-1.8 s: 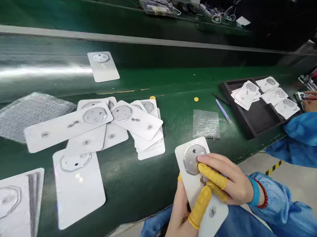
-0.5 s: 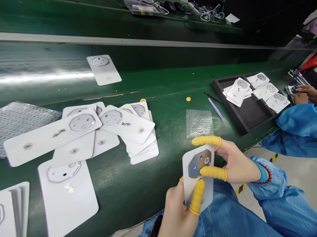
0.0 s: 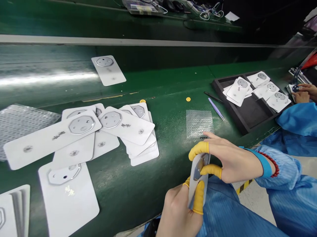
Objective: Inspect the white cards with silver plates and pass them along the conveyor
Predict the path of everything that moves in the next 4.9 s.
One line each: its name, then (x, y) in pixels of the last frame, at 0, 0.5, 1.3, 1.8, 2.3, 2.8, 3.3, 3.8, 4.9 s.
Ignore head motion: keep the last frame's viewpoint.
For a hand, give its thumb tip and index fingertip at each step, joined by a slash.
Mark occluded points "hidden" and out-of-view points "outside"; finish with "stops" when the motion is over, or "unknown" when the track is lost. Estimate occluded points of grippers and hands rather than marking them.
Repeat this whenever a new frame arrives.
white card with silver plate: (199, 179) (197, 183) (196, 187) (198, 196) (195, 188) (181, 154) (182, 150) stops
purple tweezers: (216, 109) (216, 109) (216, 109) (216, 109) (216, 109) (213, 102) (190, 140) (190, 145) (204, 114)
left hand: (193, 188)/(194, 209) (194, 187)/(190, 204) (197, 192)/(187, 207) unknown
right hand: (202, 170)/(191, 163) (206, 169)/(194, 170) (203, 178)/(200, 181) (209, 185)/(202, 190) (201, 175)/(184, 169) (216, 107)/(213, 103) (201, 147)/(197, 151) (199, 154)/(197, 157) (210, 126)/(203, 122)

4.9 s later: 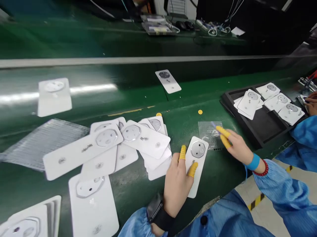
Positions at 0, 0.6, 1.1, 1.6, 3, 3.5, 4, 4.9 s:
white card with silver plate: (195, 166) (187, 172) (187, 171) (186, 173) (204, 165) (207, 169) (210, 206) (218, 218)
white card with silver plate: (168, 81) (171, 80) (163, 81) (150, 129) stops
purple tweezers: (217, 128) hidden hidden (229, 115) stops
clear plastic sticker sheet: (211, 135) (211, 135) (211, 135) (211, 135) (197, 140) (193, 138) (199, 135) (199, 135)
left hand: (191, 164)/(188, 154) (189, 162)/(189, 155) (185, 161)/(181, 150) (185, 161)/(174, 143) (206, 156)/(207, 156) (212, 160)/(210, 163) (216, 204)/(191, 172) (223, 216)/(207, 183)
right hand: (222, 139)/(215, 135) (176, 93)/(180, 88) (162, 78)/(164, 76) (171, 126)/(169, 122) (209, 156)/(203, 158) (209, 150)/(205, 149) (217, 174)/(214, 176) (220, 202)/(206, 199)

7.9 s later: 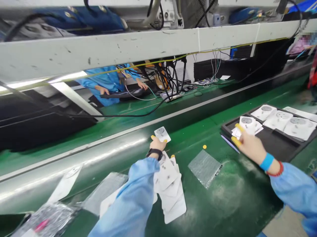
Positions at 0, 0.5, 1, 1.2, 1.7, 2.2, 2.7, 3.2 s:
white card with silver plate: (162, 136) (166, 146) (174, 167) (201, 183) (202, 194) (206, 196) (208, 196) hidden
clear plastic sticker sheet: (205, 169) (205, 164) (206, 156) (198, 173) (196, 184) (202, 181) (203, 180) (204, 179)
right hand: (235, 139)/(238, 134) (217, 169)/(215, 164) (216, 162)/(214, 160) (212, 179)/(207, 174) (214, 197)/(208, 198) (228, 194)/(215, 195) unknown

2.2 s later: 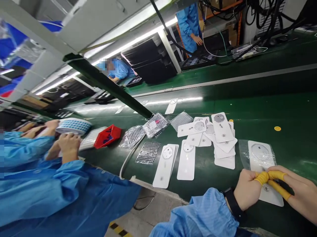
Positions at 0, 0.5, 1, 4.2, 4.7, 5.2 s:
white card with silver plate: (265, 172) (265, 174) hidden outside stops
white card with silver plate: (171, 106) (171, 106) (171, 106) (228, 193) (253, 179) (254, 170)
clear plastic sticker sheet: (257, 157) (259, 157) (263, 157) (268, 152) (260, 147) (264, 151)
left hand: (272, 174)/(264, 189) (274, 174)/(274, 189) unknown

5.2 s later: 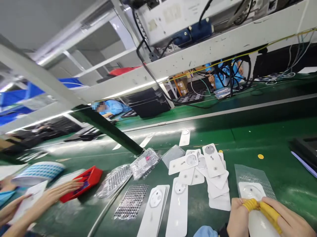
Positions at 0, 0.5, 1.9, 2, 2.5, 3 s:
white card with silver plate: (258, 209) (238, 207) outside outside stops
clear plastic sticker sheet: (258, 183) (264, 187) (258, 185) stops
left hand: (257, 198)/(250, 202) (242, 199)/(232, 190) outside outside outside outside

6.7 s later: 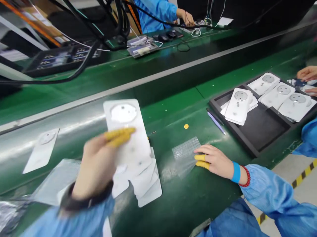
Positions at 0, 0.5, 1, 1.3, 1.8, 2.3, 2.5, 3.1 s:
white card with silver plate: (127, 134) (197, 184) (198, 187) (197, 187) (195, 193) (174, 231) (186, 219) (186, 234)
clear plastic sticker sheet: (188, 156) (188, 161) (191, 162) (192, 161) (190, 159) (196, 155) (189, 158) (189, 158)
left hand: (134, 135)/(133, 130) (200, 176)/(200, 170) (199, 179)/(197, 186) (195, 185)/(196, 190) (203, 182)/(203, 186) (174, 233)/(156, 198) (194, 217)/(168, 187) (202, 223)/(190, 192)
right hand: (197, 163)/(195, 161) (202, 181)/(195, 170) (201, 183)/(199, 182) (201, 183)/(200, 183) (206, 174)/(201, 173) (214, 166)/(208, 165) (205, 192)/(199, 193) (201, 205)/(188, 212)

